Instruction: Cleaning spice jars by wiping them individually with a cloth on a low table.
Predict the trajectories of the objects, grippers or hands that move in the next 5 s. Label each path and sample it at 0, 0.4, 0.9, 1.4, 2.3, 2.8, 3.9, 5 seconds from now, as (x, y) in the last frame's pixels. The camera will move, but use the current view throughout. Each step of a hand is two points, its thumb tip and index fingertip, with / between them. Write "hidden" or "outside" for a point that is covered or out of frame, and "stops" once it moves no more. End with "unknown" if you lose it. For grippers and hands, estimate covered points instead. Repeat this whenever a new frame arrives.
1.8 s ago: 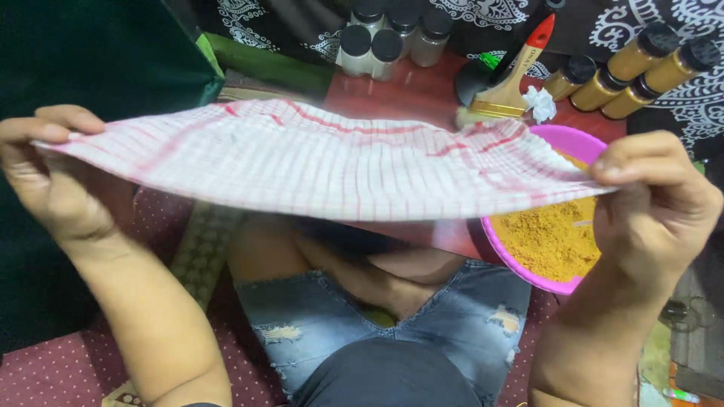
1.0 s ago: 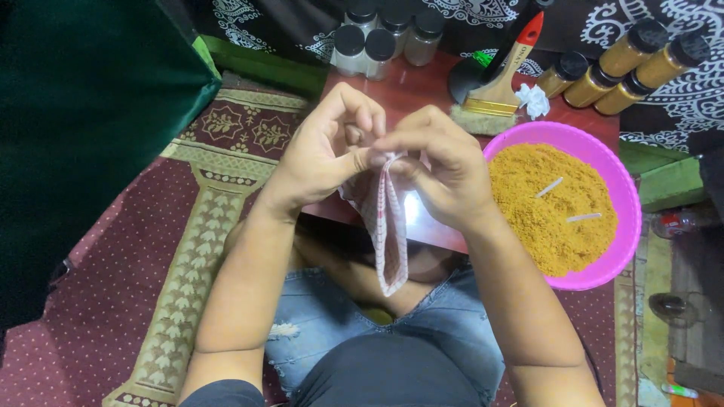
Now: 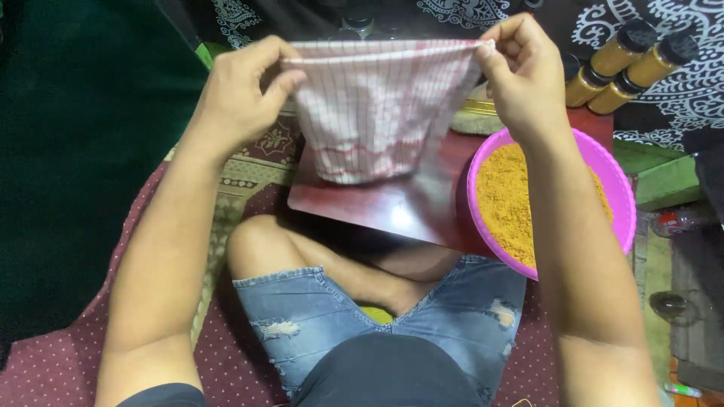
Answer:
white cloth with red checks: (379, 107) (369, 130) (363, 172) (370, 147) (366, 152) (366, 150) (357, 149) (375, 168)
left hand: (297, 77)/(297, 70) (299, 152)/(301, 154) (298, 212)/(300, 209) (313, 112)/(322, 96) (342, 144)/(338, 111) (344, 158)/(345, 127) (307, 187)/(323, 214) (349, 180)/(340, 167)
right hand: (481, 51)/(487, 42) (449, 160)/(451, 156) (425, 229)/(424, 220) (435, 138)/(430, 122) (366, 165)/(374, 135) (359, 163)/(363, 128) (363, 131)/(359, 123) (383, 156)/(385, 121)

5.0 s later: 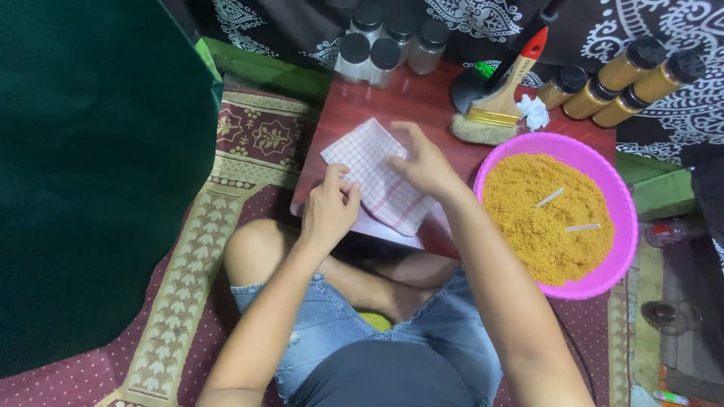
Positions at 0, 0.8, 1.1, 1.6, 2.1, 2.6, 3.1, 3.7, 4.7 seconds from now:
white cloth with red checks: (381, 176) (386, 83) (379, 160) (381, 167) (382, 171) (372, 168) (380, 169) (380, 169) (403, 197)
left hand: (355, 188)/(346, 174) (370, 124)/(381, 85) (362, 197)/(375, 177) (353, 184)/(366, 157) (367, 167)/(374, 139) (364, 175)/(369, 137) (380, 213)/(378, 173) (373, 200)/(380, 170) (406, 183)/(407, 172)
right hand: (389, 164)/(392, 128) (417, 124)/(409, 113) (398, 202)/(392, 198) (401, 209)/(388, 205) (392, 179)/(389, 152) (379, 178)/(379, 143) (511, 146)/(506, 135) (524, 87)/(517, 88) (423, 203)/(420, 157)

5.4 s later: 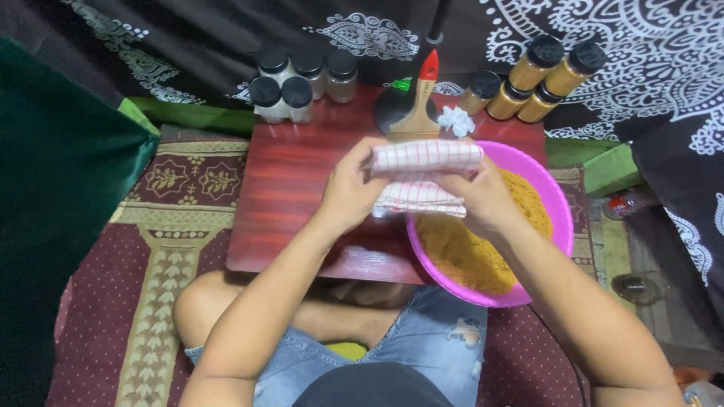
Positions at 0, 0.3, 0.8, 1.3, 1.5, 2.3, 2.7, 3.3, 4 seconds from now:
white cloth with red checks: (424, 175) (445, 164) (473, 126) (515, 50) (471, 43) (413, 72) (420, 74) (418, 78) (431, 87)
left hand: (395, 174)/(398, 149) (399, 153)/(430, 134) (446, 128)/(450, 87) (411, 86)/(412, 60) (393, 75)/(399, 54) (396, 80)/(397, 56) (405, 78)/(408, 64) (397, 87)/(402, 79) (426, 217)/(417, 184)
right hand: (430, 182)/(437, 155) (456, 177)/(453, 161) (512, 134)/(491, 120) (536, 66)/(541, 31) (492, 53)/(480, 23) (433, 81)/(440, 66) (457, 108)/(462, 98) (459, 106)/(446, 91) (504, 132)/(494, 119)

